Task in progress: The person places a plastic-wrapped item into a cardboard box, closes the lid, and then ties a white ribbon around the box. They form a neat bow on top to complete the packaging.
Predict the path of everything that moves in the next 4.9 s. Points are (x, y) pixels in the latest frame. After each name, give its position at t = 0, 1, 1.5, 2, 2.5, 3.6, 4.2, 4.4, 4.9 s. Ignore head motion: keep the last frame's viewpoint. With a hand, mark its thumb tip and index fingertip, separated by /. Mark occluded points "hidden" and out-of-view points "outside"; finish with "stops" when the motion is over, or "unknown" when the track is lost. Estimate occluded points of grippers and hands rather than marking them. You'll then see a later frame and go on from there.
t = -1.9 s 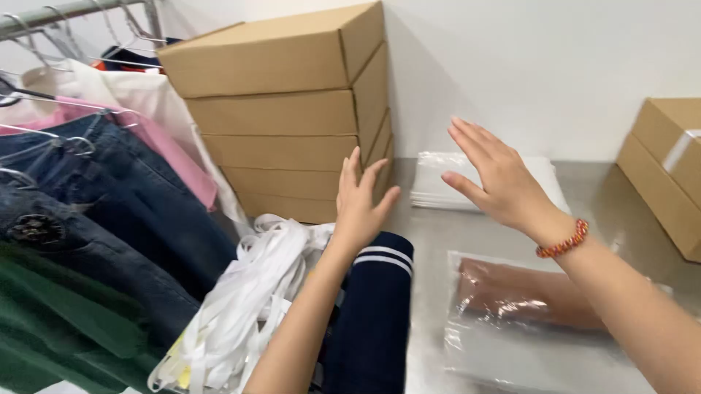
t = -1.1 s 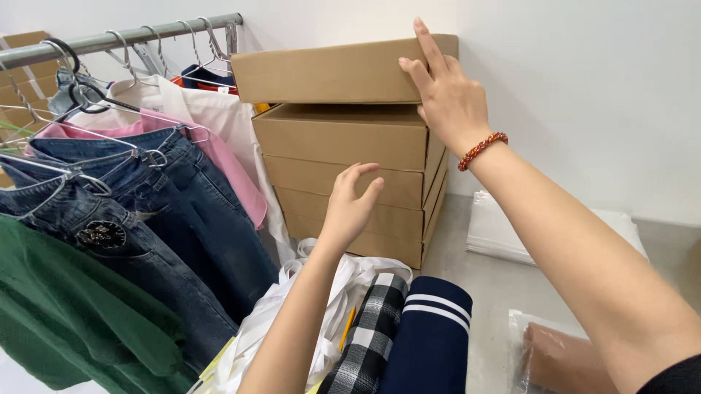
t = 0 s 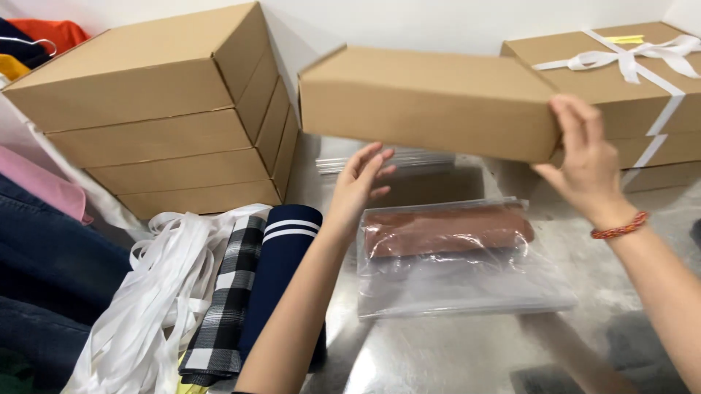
brown cardboard mailer box: (429, 101) (443, 156) (435, 159) (448, 153) (440, 137) (425, 150) (421, 161) (420, 171) (417, 183)
brown fabric roll in clear plastic bag: (455, 254) (455, 254) (455, 254) (455, 254) (455, 254) (455, 254) (450, 266) (488, 296) (530, 320)
left hand: (375, 158)/(379, 146) (387, 192)/(394, 206) (386, 192)/(385, 201) (391, 85)/(386, 103) outside (432, 165)/(423, 153) (390, 188)/(387, 184) (387, 203)/(385, 200) (396, 228)/(391, 226)
right hand: (533, 156)/(554, 94) (535, 198)/(574, 135) (555, 167)/(542, 165) (549, 146)/(540, 158) (541, 161)/(522, 164) (552, 157)/(541, 176) (563, 323)/(567, 337) (611, 362)/(641, 385) (664, 320)/(671, 338)

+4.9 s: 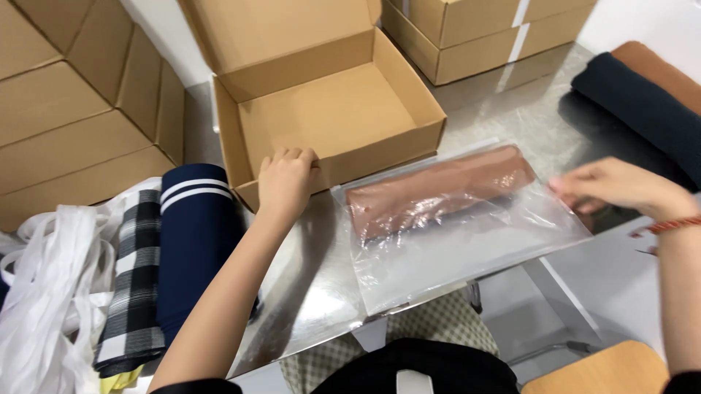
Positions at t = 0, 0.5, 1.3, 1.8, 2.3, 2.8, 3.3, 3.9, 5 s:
brown cardboard mailer box: (323, 115) (301, 48) (301, 48) (301, 48) (301, 48) (301, 53) (301, 56) (260, 70) (276, 80)
brown fabric roll in clear plastic bag: (451, 219) (457, 211) (417, 126) (337, 121) (335, 125) (335, 125) (335, 125) (335, 125) hidden
left hand: (313, 167)/(308, 166) (347, 201)/(333, 193) (303, 112)/(294, 95) (264, 122)/(262, 129) (267, 119)/(252, 108) (200, 89)/(204, 73) (177, 41)/outside (216, 121)/(192, 77) (197, 146)/(222, 142)
right hand: (551, 186)/(559, 200) (523, 146)/(525, 162) (525, 65)/(507, 70) (376, 68)/(384, 69) (368, 0)/outside outside outside (455, 40)/outside (451, 120)/(443, 75)

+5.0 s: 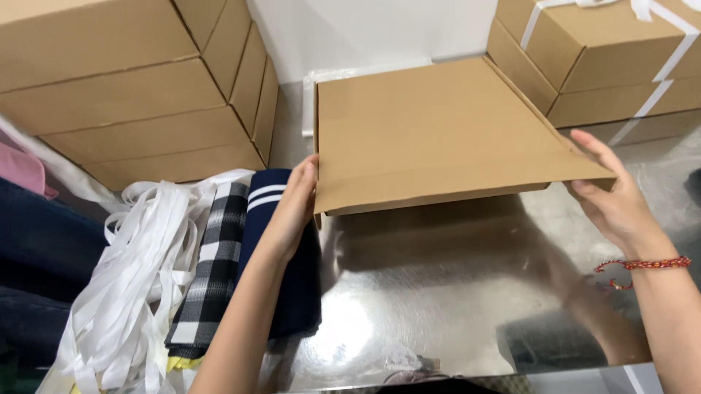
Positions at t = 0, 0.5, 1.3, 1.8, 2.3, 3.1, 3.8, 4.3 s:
brown cardboard mailer box: (433, 137) outside outside outside outside outside (426, 72) (416, 105)
left hand: (307, 166)/(321, 158) (252, 35)/(282, 30) (270, 23)/(286, 6) (270, 31)/(259, 5) (274, 39)/(259, 16) (323, 66)/(280, 23) (292, 82)/(314, 95) (323, 115)/(318, 123)
right hand: (574, 188)/(574, 136) (595, 25)/(584, 18) outside outside (635, 5)/outside (544, 42)/outside (605, 21)/(566, 42) (514, 98)/(513, 92)

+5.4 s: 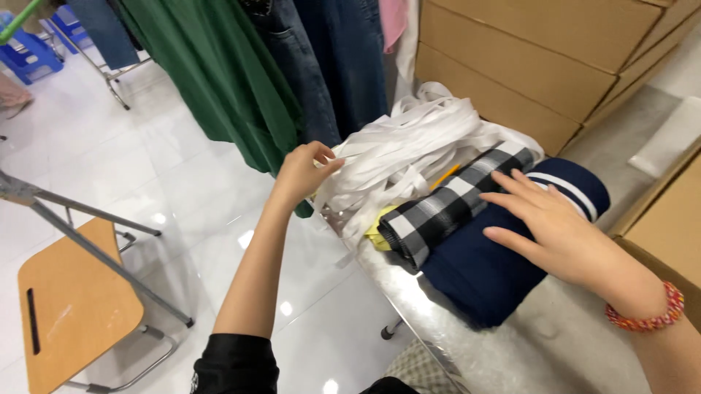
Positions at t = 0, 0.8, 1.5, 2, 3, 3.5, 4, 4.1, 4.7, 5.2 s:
long white ribbon: hidden hidden (338, 159) (282, 147) (326, 201) (237, 229) (310, 229) (312, 242) (275, 258) (303, 243)
left hand: (341, 164)/(329, 162) (352, 186)/(345, 150) (341, 166)/(336, 166) (222, 137)/(235, 145) (331, 198)/(331, 204) (192, 233)/(201, 239) (269, 236)/(310, 241) (271, 217)/(322, 231) (242, 292)/(252, 292) (308, 282)/(329, 263)
right hand: (493, 237)/(487, 199) (411, 226)/(414, 195) (414, 227)/(415, 197) (393, 220)/(403, 164) (326, 243)/(311, 227) (332, 199)/(331, 184) (283, 227)/(273, 228) (269, 264)/(259, 274) (336, 199)/(314, 200) (293, 221)/(275, 224)

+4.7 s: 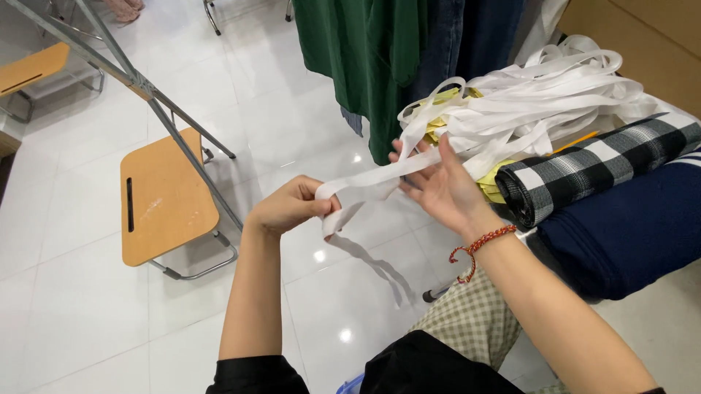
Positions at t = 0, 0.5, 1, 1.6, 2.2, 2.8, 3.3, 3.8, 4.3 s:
long white ribbon: (367, 181) (402, 170) (400, 179) (415, 160) (430, 182) (416, 193) (509, 238) outside outside
left hand: (330, 205)/(335, 208) (395, 211)/(411, 201) (369, 150)/(399, 148) (390, 153)/(396, 172) (403, 192)/(407, 209) (392, 187)/(393, 193) (470, 204)/(459, 211) outside outside
right hand: (448, 134)/(415, 133) (410, 141)/(386, 143) (392, 217)/(383, 234) (445, 153)/(437, 169) (471, 155)/(479, 136) (448, 199)/(445, 218) (566, 262)/(544, 292) outside outside

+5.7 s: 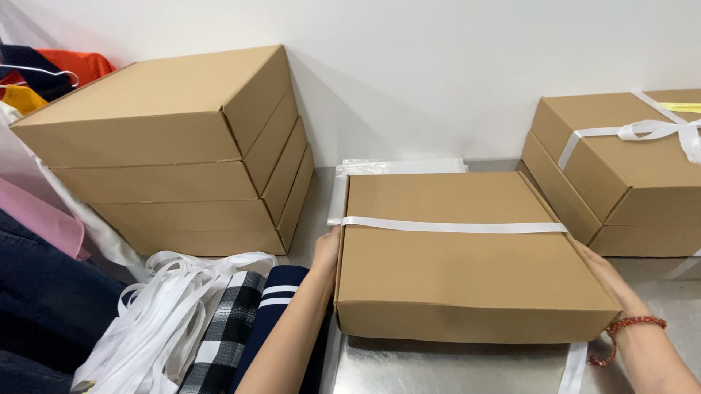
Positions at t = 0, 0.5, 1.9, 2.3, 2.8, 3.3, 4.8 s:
brown cardboard mailer box: (460, 254) (517, 212) (519, 223) stops
long white ribbon: (455, 228) (625, 322) (630, 359) (471, 310) (502, 334) (530, 362) (511, 354)
left hand: (343, 226)/(348, 235) (316, 207)/(332, 211) (368, 271)/(380, 273) (506, 340)/(519, 333) (517, 343)/(494, 373) (547, 365)/(541, 384) (561, 13)/(552, 18)
right hand: (573, 241)/(562, 237) (659, 233)/(654, 235) (640, 335)/(614, 307) (568, 368)/(568, 324) (480, 376)/(468, 383) (527, 369)/(493, 371) (511, 333)/(503, 338)

